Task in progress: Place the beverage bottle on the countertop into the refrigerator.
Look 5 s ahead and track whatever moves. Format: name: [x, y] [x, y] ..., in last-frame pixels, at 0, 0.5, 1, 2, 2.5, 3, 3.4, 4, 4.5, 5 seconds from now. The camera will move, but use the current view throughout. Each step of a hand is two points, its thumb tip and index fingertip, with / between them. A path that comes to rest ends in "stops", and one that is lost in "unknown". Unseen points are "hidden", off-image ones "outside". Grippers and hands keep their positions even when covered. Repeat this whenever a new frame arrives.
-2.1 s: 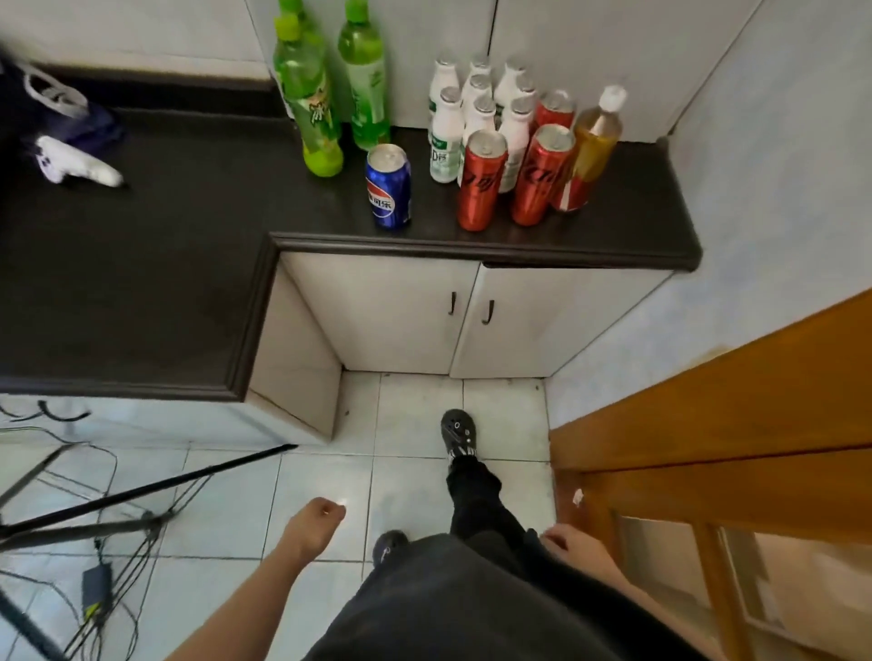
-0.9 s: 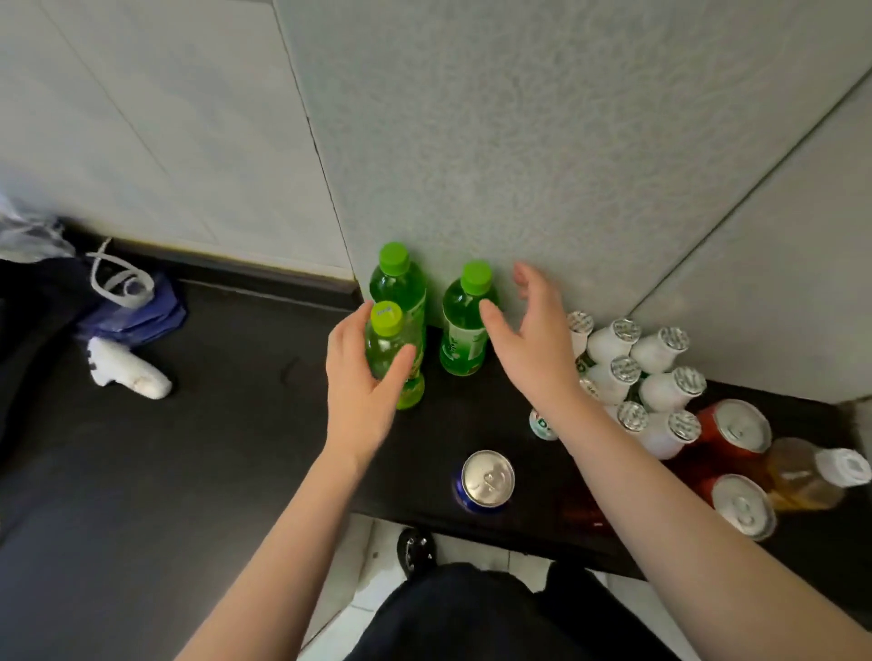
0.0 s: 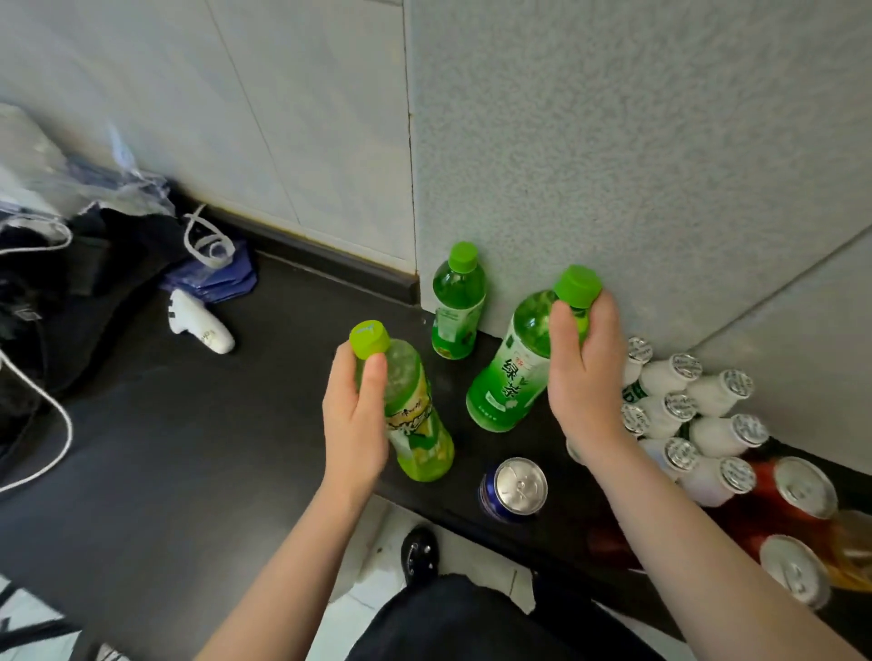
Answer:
iced green tea bottle with yellow-green label: [405, 406] [290, 653] outside hidden hidden hidden hidden hidden hidden hidden
green tea bottle with green and white label: [525, 357] [436, 505] outside hidden hidden hidden hidden hidden hidden hidden
left hand: [378, 351]/[392, 350] [212, 595]/[251, 560] outside unknown
right hand: [559, 303]/[555, 303] [460, 477]/[449, 449] outside unknown

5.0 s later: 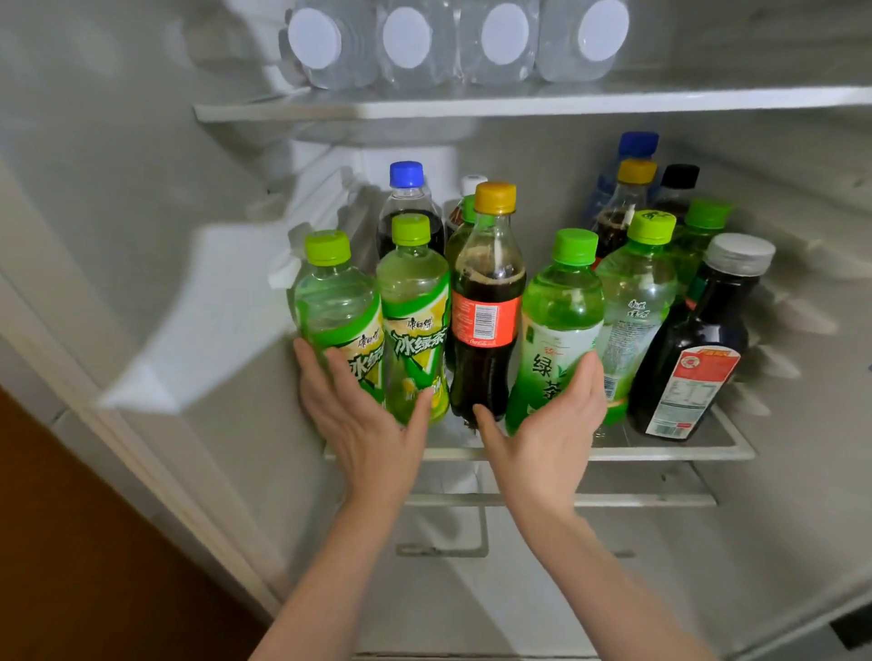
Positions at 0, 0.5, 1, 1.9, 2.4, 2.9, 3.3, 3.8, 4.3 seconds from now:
iced green tea bottle with yellow-green label: [343, 334] [350, 319] [353, 316] hidden hidden hidden hidden hidden hidden
left hand: [430, 380]/[331, 341] [446, 370]/[347, 325] [432, 395]/[369, 337] outside outside unknown
right hand: [474, 404]/[569, 347] [484, 394]/[573, 348] [510, 405]/[571, 345] outside unknown

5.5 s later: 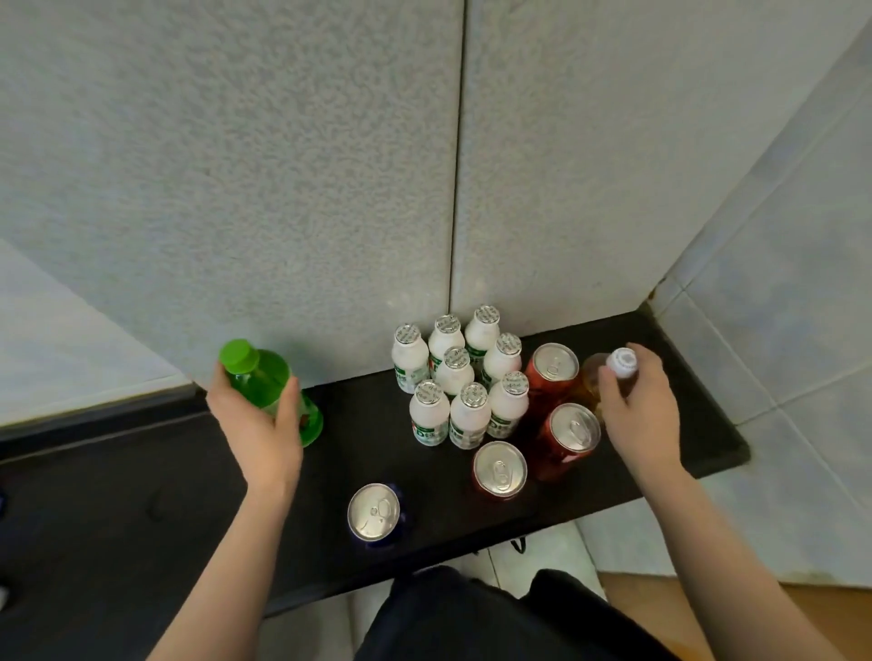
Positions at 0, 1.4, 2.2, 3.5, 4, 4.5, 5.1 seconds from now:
green tea bottle with green and white label: [272, 393] outside hidden hidden hidden hidden hidden
amber tea bottle with white cap: [602, 382] [374, 560] hidden hidden hidden hidden hidden
left hand: [293, 380]/[232, 355] outside unknown
right hand: [603, 370]/[628, 342] [343, 529]/[336, 483] unknown

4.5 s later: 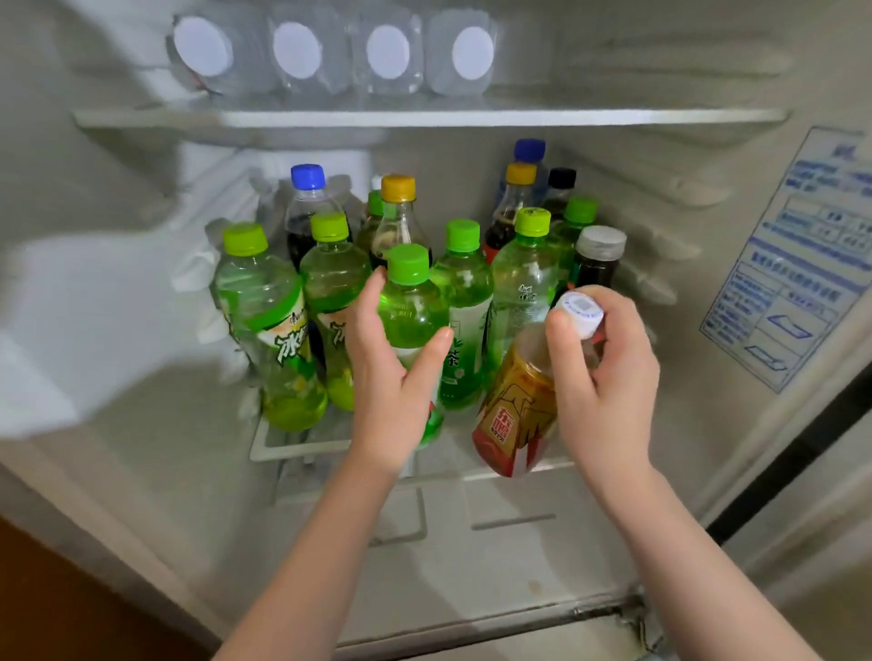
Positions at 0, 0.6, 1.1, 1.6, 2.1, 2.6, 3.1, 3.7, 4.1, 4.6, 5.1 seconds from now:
green tea bottle with green and white label: [413, 343] [410, 334] [413, 330] [407, 331] stops
amber tea bottle with white cap: [529, 388] [499, 366] [474, 353] [479, 344] [467, 334] [460, 327] stops
left hand: [443, 329]/[380, 270] [433, 346]/[373, 279] [430, 376]/[378, 316] [426, 406]/[380, 353] [432, 403]/[380, 364] [403, 391]/[379, 352] [439, 282]/[415, 241] [443, 253]/[425, 216] [351, 155]/[340, 143] [340, 205]/[327, 191] [340, 214]/[330, 180]
right hand: [562, 311]/[564, 290] [496, 289]/[504, 276] [492, 276]/[482, 268] [488, 352]/[514, 308] [460, 376]/[487, 333] [500, 369]/[498, 338] [573, 262]/[603, 222] [595, 267]/[602, 228] [591, 263]/[596, 229] [588, 253]/[594, 228] [456, 177]/[444, 161]

